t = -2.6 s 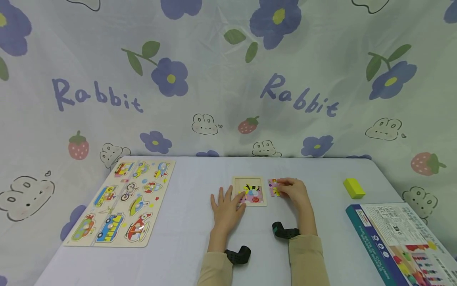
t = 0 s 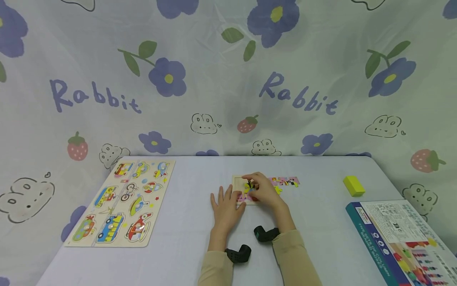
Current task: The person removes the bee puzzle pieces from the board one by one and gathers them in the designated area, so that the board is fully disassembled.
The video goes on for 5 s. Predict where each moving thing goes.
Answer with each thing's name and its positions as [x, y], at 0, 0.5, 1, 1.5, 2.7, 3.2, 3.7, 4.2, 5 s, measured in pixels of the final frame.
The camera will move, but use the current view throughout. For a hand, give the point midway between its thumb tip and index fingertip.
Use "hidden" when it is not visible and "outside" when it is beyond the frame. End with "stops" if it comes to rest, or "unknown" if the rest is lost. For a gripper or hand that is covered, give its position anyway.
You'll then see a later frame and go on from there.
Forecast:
yellow striped bee body puzzle piece: [248, 187] [249, 185] [256, 180] [271, 176] [283, 183] [283, 188] stops
right hand: [241, 186] [244, 183] [252, 179] [268, 175] [285, 183] [285, 187] [285, 187] [282, 181] [263, 184]

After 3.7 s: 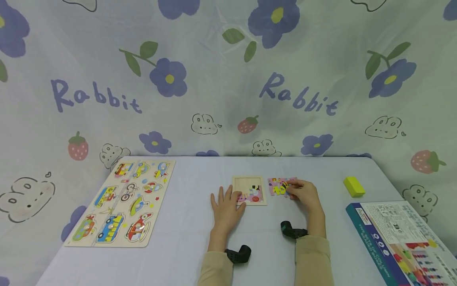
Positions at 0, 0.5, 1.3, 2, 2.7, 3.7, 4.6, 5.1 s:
black and white bee tail puzzle piece: [256, 188] [256, 188] [256, 188] [256, 188] [257, 189] [280, 174] [285, 174] [287, 175]
right hand: [285, 187] [282, 182] [264, 184] [252, 190] [253, 186] [275, 175] [285, 176] [288, 175]

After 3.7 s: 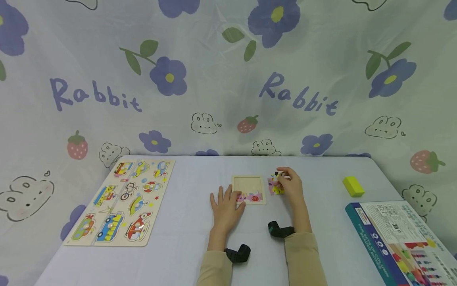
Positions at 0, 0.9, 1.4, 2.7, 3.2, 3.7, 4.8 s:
black and white bee tail puzzle piece: [279, 174] [284, 173] [286, 175] [292, 187] stops
right hand: [275, 175] [284, 175] [288, 174] [296, 186] [297, 183] [291, 174] [261, 175]

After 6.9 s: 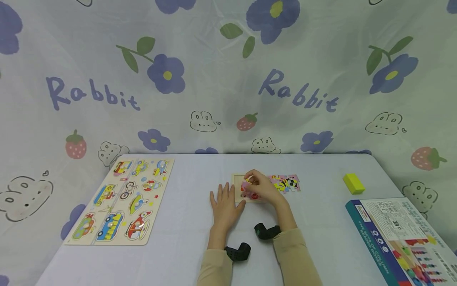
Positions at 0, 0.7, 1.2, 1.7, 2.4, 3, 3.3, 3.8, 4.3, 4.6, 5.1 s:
pink corner puzzle piece: [246, 187] [263, 185] [273, 189] [276, 196] stops
right hand: [241, 184] [259, 181] [269, 185] [272, 191] [268, 183] [256, 185] [249, 190] [245, 198] stops

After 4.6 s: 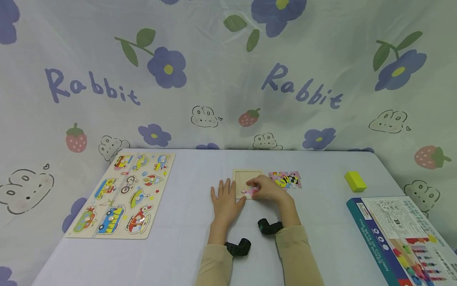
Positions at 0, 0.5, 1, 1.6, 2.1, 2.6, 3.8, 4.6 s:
pink patterned edge puzzle piece: [249, 191] [250, 190] [258, 183] [271, 182] [285, 187] [287, 191] [285, 194] hidden
right hand: [246, 193] [245, 193] [254, 183] [268, 182] [284, 186] [287, 190] [272, 182] [255, 191]

